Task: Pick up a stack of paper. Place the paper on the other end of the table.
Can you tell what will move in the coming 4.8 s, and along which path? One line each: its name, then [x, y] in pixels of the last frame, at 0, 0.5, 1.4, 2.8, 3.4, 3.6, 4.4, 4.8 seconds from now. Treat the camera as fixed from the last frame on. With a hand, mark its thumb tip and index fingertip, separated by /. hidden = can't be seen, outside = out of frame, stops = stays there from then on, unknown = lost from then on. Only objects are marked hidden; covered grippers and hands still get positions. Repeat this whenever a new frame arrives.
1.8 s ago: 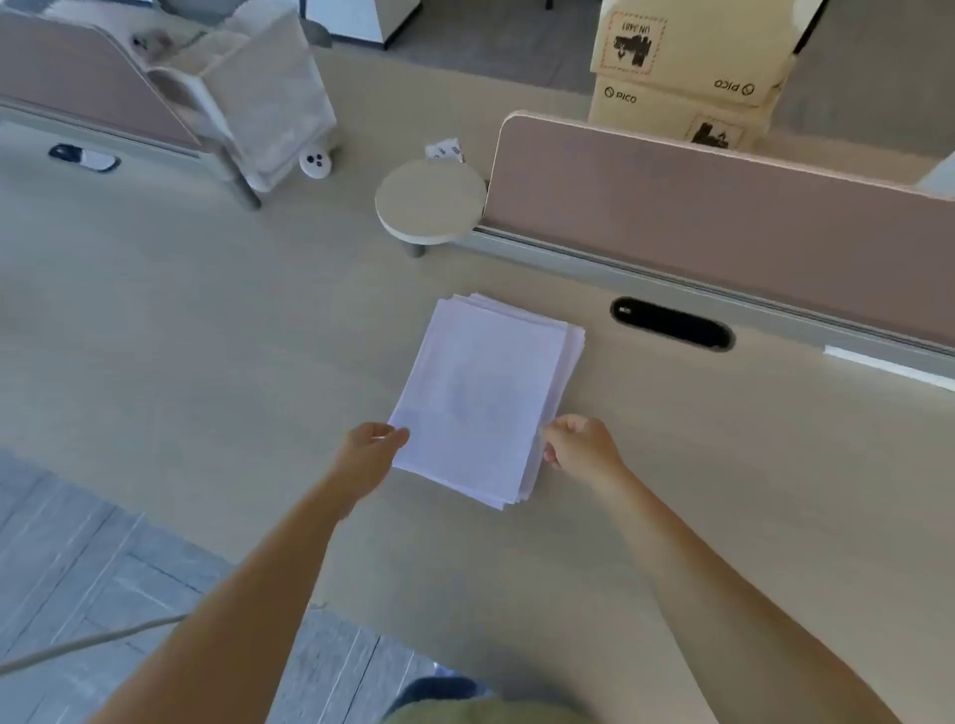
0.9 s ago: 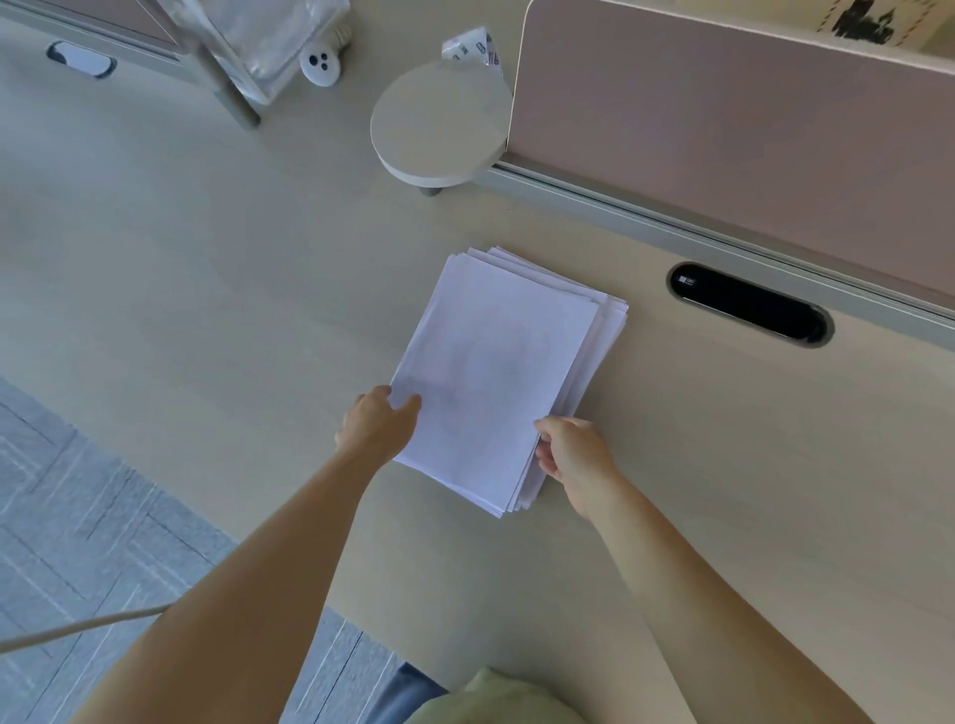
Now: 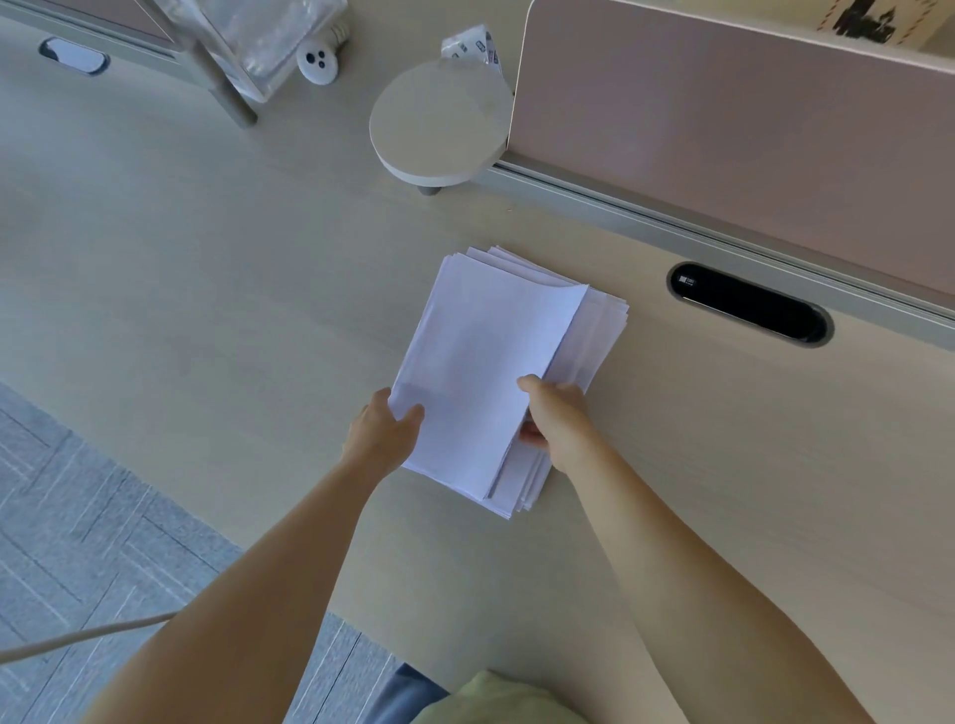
stack of white paper: [480, 373] [487, 379] [285, 392] [135, 646] [123, 669] [144, 647] outside outside
left hand: [417, 406]/[393, 393] [412, 409]/[392, 397] [249, 394]/[261, 373] [160, 566]/[198, 518] [151, 579]/[176, 543] [216, 559]/[216, 509] outside outside
right hand: [519, 381]/[522, 399] [523, 395]/[546, 391] [395, 432]/[380, 410] [245, 639]/[338, 560] [252, 643]/[358, 543] [230, 653]/[337, 543] [60, 569]/[109, 535] outside

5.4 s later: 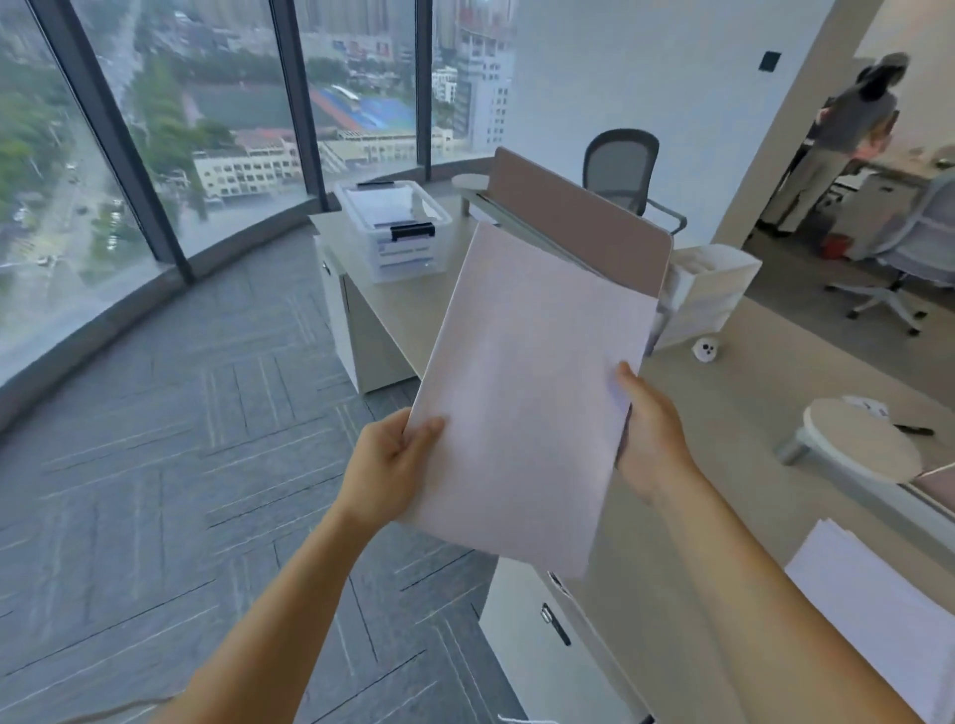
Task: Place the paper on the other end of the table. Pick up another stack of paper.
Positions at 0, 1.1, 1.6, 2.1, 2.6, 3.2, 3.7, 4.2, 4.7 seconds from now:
stack of white paper: [525, 400] [475, 292] [504, 286] [490, 287] stops
left hand: [443, 414]/[425, 448] [404, 282]/[417, 285] [457, 268]/[463, 262] [452, 279]/[455, 272] [459, 274]/[460, 281] [526, 281]/[519, 283] [674, 403]/[674, 411] [742, 480]/[741, 487] [769, 487]/[768, 496]
right hand: [610, 365]/[589, 369] [520, 284]/[516, 279] [536, 280]/[537, 280] [512, 282]/[513, 283] [516, 287]/[516, 300] [560, 294]/[555, 294] [736, 499]/[718, 488] [864, 644]/[846, 631] [948, 634]/[933, 632]

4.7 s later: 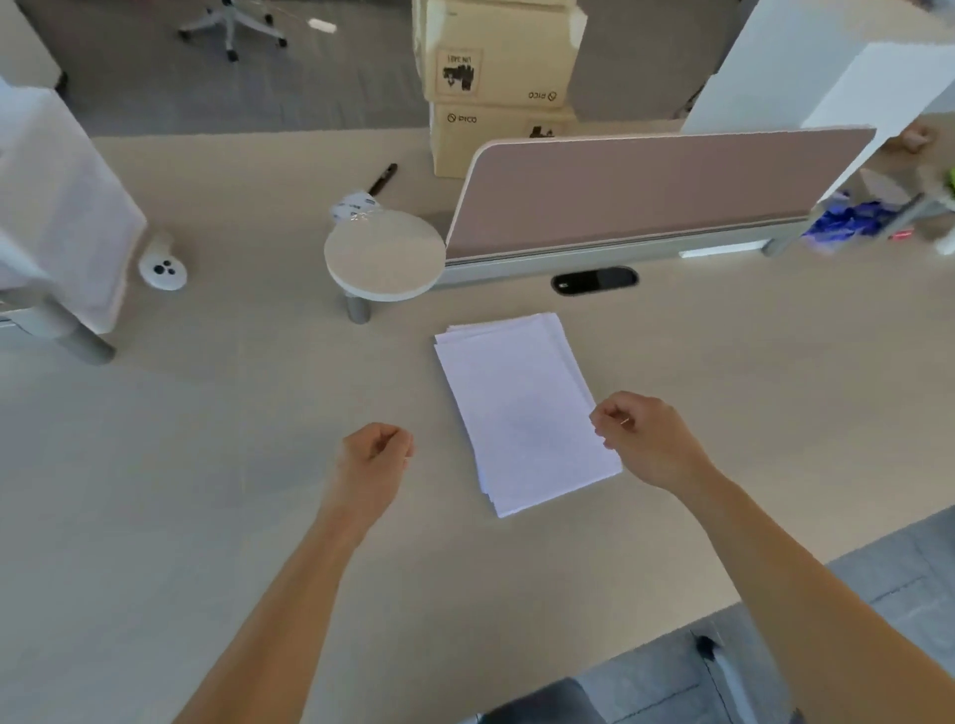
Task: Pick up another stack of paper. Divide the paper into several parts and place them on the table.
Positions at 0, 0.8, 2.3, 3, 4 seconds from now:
stack of white paper: [525, 411] [515, 416] [452, 303] [373, 499] [394, 536]
left hand: [406, 436]/[414, 446] [491, 457]/[473, 449] [481, 361]/[468, 345] [334, 547]/[323, 511] [327, 595]/[316, 575]
right hand: [597, 416]/[593, 427] [591, 406]/[588, 407] [528, 363]/[531, 353] [429, 485]/[430, 468] [436, 488]/[436, 491]

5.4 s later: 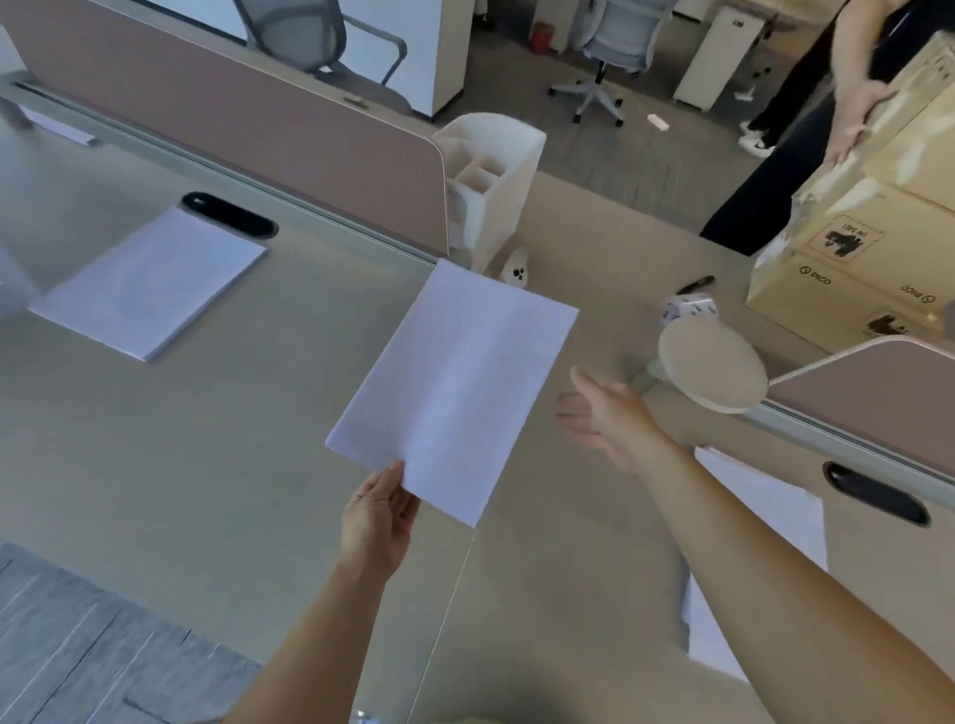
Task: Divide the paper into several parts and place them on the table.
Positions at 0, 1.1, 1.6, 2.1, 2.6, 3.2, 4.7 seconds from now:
stack of white paper: [452, 388] [429, 418] stops
stack of white paper: [768, 522] [768, 522] [768, 522] [768, 522] [768, 522] [753, 573] [813, 532]
left hand: [404, 467]/[408, 458] [399, 480]/[402, 486] [395, 474]/[395, 482] [419, 499]/[420, 503] [635, 560]/[647, 566] [707, 585]/[710, 591] [860, 540]/[844, 555]
right hand: [570, 368]/[563, 380] [589, 458]/[588, 474] [591, 469]/[591, 485] [619, 508]/[614, 519] [808, 648]/[800, 649] [838, 644]/[853, 657] [883, 583]/[865, 564]

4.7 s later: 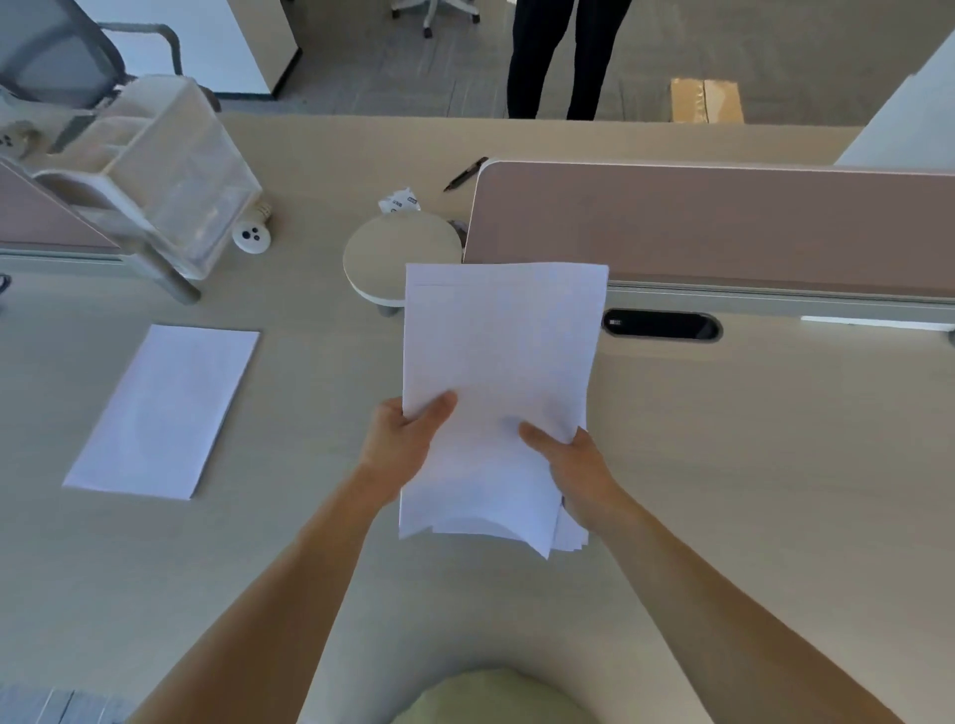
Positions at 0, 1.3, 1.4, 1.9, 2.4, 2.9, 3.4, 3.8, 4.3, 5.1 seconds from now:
stack of white paper: [495, 396] [273, 529] [267, 522] [271, 534] [256, 457] [325, 436] [341, 433] [342, 426] [332, 428] [329, 427]
left hand: [454, 394]/[456, 413] [175, 534]/[154, 526] [160, 528]/[143, 519] [167, 543]/[151, 559] [91, 420]/[106, 431] [226, 423]/[199, 447] [264, 415]/[264, 438] [267, 412]/[275, 419] [262, 421]/[255, 427] [258, 426]/[259, 438]
right hand: [517, 426]/[518, 411] [272, 537]/[273, 518] [262, 534]/[262, 517] [285, 549]/[282, 548] [287, 448]/[276, 450] [353, 406]/[357, 413] [371, 399]/[374, 421] [385, 423]/[391, 423] [368, 433]/[371, 429] [368, 434]/[373, 434]

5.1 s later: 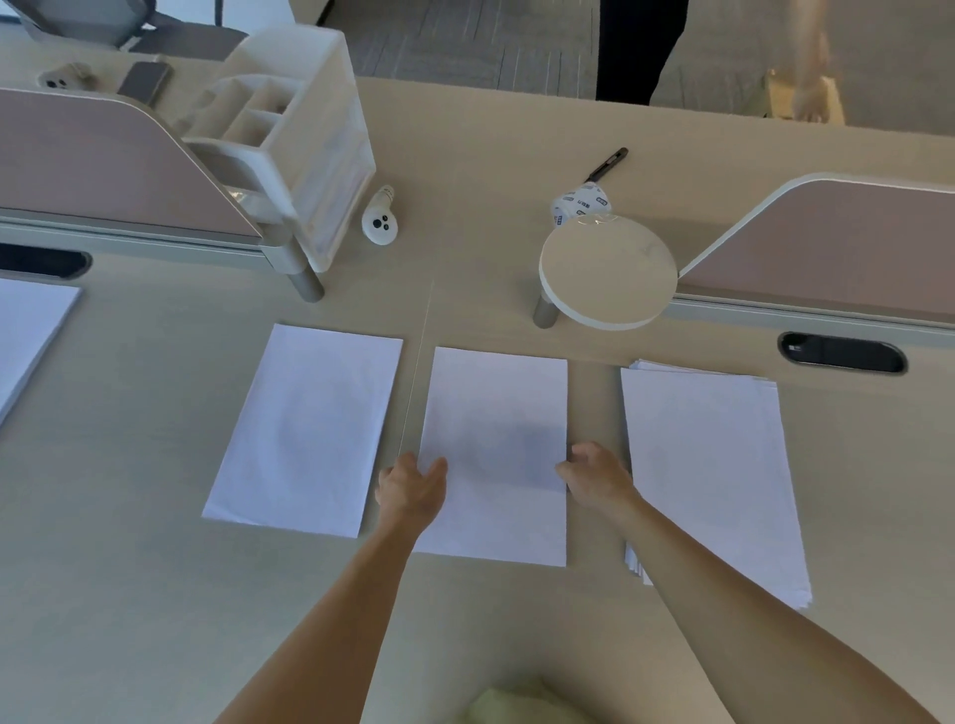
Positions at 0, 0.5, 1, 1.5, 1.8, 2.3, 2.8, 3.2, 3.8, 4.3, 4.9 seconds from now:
stack of white paper: [710, 475] [710, 475] [710, 475] [717, 481] [704, 480] [700, 480] [693, 477] [771, 493] [820, 582] outside outside
left hand: [441, 459]/[425, 468] [541, 555]/[546, 559] [649, 536]/[657, 542] [665, 514]/[669, 507] [676, 509]/[634, 485] [676, 529]/[639, 491] [682, 530]/[641, 490] [722, 464]/[676, 471] [814, 590]/[791, 569] outside outside
right hand: [565, 471]/[576, 473] [708, 557]/[707, 534] [828, 546]/[823, 530] [813, 513]/[837, 522] [807, 508]/[809, 517] [793, 498]/[794, 500] [774, 489]/[775, 498] [887, 522]/[891, 547] outside/[933, 626] outside outside

